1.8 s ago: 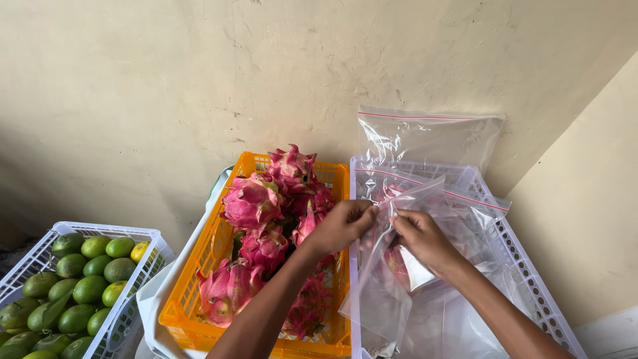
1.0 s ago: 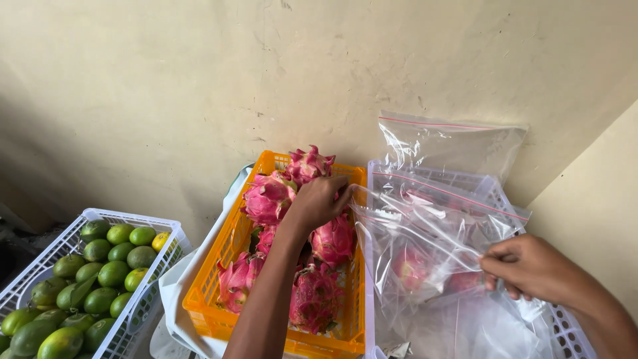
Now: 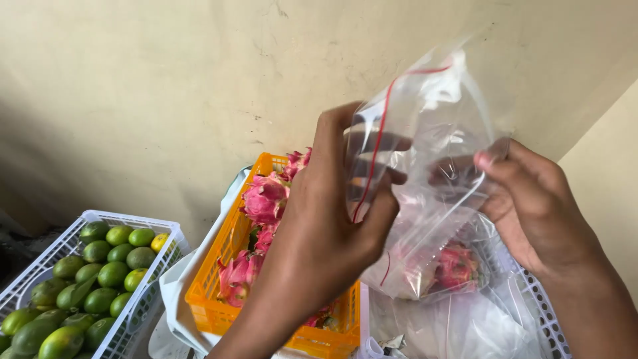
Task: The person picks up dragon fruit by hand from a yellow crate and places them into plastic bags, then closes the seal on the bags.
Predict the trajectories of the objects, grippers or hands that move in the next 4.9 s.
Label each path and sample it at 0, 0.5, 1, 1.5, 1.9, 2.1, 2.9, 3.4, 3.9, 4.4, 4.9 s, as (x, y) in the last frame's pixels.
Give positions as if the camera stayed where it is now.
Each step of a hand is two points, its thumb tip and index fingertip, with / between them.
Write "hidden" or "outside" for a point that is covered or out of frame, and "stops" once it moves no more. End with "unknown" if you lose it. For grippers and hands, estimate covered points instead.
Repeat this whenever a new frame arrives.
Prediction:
clear zip bag with red seal: (419, 175) (328, 214) (337, 235) (325, 263) (328, 253) (325, 253) (322, 257) (319, 261) (312, 258) (311, 253) (317, 258)
left hand: (388, 185)/(383, 124) (266, 227)/(261, 203) (327, 258)/(307, 240) (285, 269)/(288, 257) (308, 260)/(289, 243) (292, 254)/(274, 252) (293, 260)/(273, 244) (315, 241)/(287, 231) (285, 240)/(289, 219) (281, 242)/(275, 217) (294, 243)/(280, 207)
right hand: (480, 160)/(482, 174) (383, 202)/(373, 186) (336, 249)/(346, 246) (338, 257)/(342, 223) (346, 250)/(343, 254) (348, 251)/(352, 246) (340, 253)/(345, 250) (322, 250)/(328, 239) (324, 240)/(333, 234) (338, 242)/(332, 206) (317, 225)/(320, 208)

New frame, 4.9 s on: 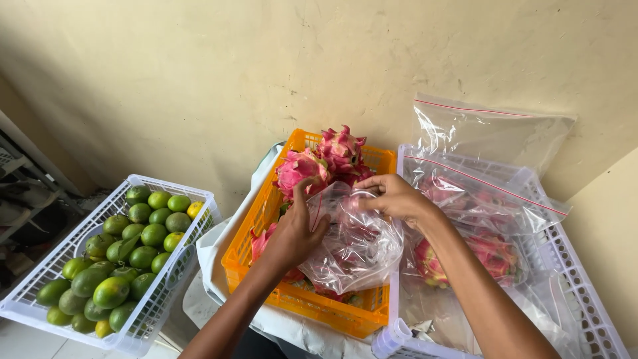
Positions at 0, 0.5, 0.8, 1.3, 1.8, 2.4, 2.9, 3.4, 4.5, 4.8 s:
clear zip bag with red seal: (351, 239) (350, 230) (353, 227) (353, 235) (358, 238) (357, 238) (358, 233) (355, 236) (345, 229) (343, 228)
pink dragon fruit with yellowish patches: (341, 149) (341, 149) (341, 149) (341, 149) (341, 149) (338, 149) (389, 153) (359, 217) (351, 211) (349, 206)
left hand: (330, 222)/(318, 185) (341, 201)/(318, 192) (332, 204)/(322, 197) (350, 226)/(329, 198) (350, 214)/(329, 223) (344, 219)/(326, 220) (342, 210)/(327, 213) (340, 207)/(331, 191) (333, 198)/(326, 177) (348, 210)/(325, 173)
right hand: (353, 206)/(356, 190) (371, 207)/(376, 185) (376, 195)/(382, 190) (346, 270)/(339, 245) (350, 165)/(350, 143) (334, 170)/(339, 135) (431, 128)/(394, 128) (366, 217)/(363, 198) (343, 242)/(356, 190) (352, 232)/(355, 181)

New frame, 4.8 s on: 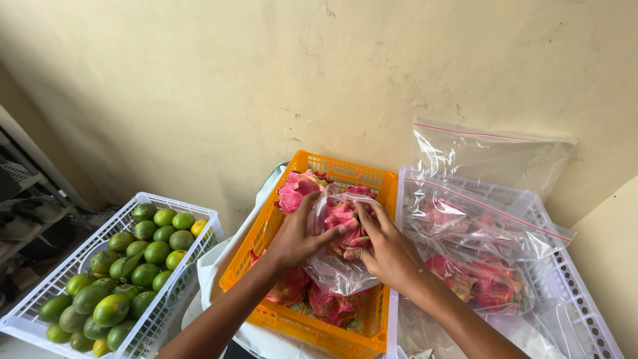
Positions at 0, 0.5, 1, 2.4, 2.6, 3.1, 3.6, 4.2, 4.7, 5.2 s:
pink dragon fruit with yellowish patches: (348, 225) (351, 241) (355, 227) (325, 224) (328, 224) (336, 224) (346, 224) (347, 220) (355, 226) (351, 226)
large pink dragon fruit: (301, 191) (301, 191) (291, 196) (360, 239) (360, 237) (344, 241) (339, 272) (341, 256) (342, 263) (336, 266)
left hand: (347, 229)/(325, 193) (344, 237)/(327, 208) (339, 239)/(327, 229) (319, 281)/(326, 251) (320, 283)/(321, 287) (317, 298)/(324, 302) (321, 312)/(327, 309) (334, 299)/(337, 292) (335, 285)/(336, 280) (327, 277)/(329, 278)
right hand: (352, 252)/(354, 200) (307, 195)/(307, 170) (280, 218)/(284, 181) (392, 236)/(371, 205) (389, 246)/(376, 204) (335, 273)/(350, 215) (336, 303)/(326, 247) (348, 237)/(343, 221) (377, 284)/(367, 239) (418, 223)/(394, 230)

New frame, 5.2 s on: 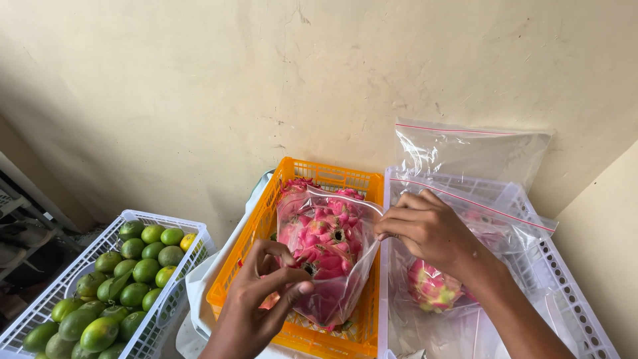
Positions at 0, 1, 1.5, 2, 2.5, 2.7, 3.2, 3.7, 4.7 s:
clear zip bag with red seal: (327, 257) (321, 244) (327, 244) (328, 240) (328, 248) (333, 246) (360, 218) (348, 203) (368, 182)
pink dragon fruit with yellowish patches: (331, 231) (329, 239) (327, 237) (332, 237) (327, 238) (327, 236) (316, 239) (305, 237) (319, 261)
large pink dragon fruit: (319, 273) (313, 285) (321, 282) (323, 293) (320, 293) (327, 289) (352, 269) (351, 256) (392, 251)
left hand: (307, 286)/(311, 286) (295, 144)/(297, 159) (313, 129)/(314, 142) (292, 127)/(322, 142) (317, 161)/(321, 183) (309, 154)/(314, 170) (283, 134)/(294, 146) (246, 134)/(258, 150) (266, 100)/(275, 122)
right hand: (400, 223)/(377, 232) (409, 217)/(385, 224) (336, 322)/(321, 316) (373, 272)/(384, 280) (372, 291)/(374, 286) (383, 282)/(379, 268) (476, 205)/(462, 212) (506, 184)/(499, 183) (503, 77)/(520, 56)

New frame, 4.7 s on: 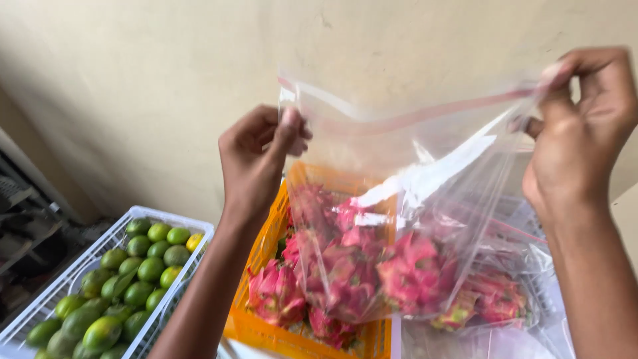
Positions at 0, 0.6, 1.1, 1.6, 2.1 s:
clear zip bag with red seal: (394, 199) (393, 187) (424, 174) (370, 202) (364, 205)
pink dragon fruit with yellowish patches: (339, 279) (337, 256) (357, 261) (313, 272) (312, 272)
large pink dragon fruit: (417, 273) (409, 254) (436, 254) (387, 276) (386, 269)
left hand: (295, 111)/(301, 133) (291, 111)/(295, 128) (310, 85)/(312, 102) (272, 111)/(277, 126) (302, 108)/(313, 125)
right hand: (541, 98)/(564, 78) (558, 77)/(564, 90) (614, 68)/outside (525, 117)/(520, 124) (477, 152)/(480, 141)

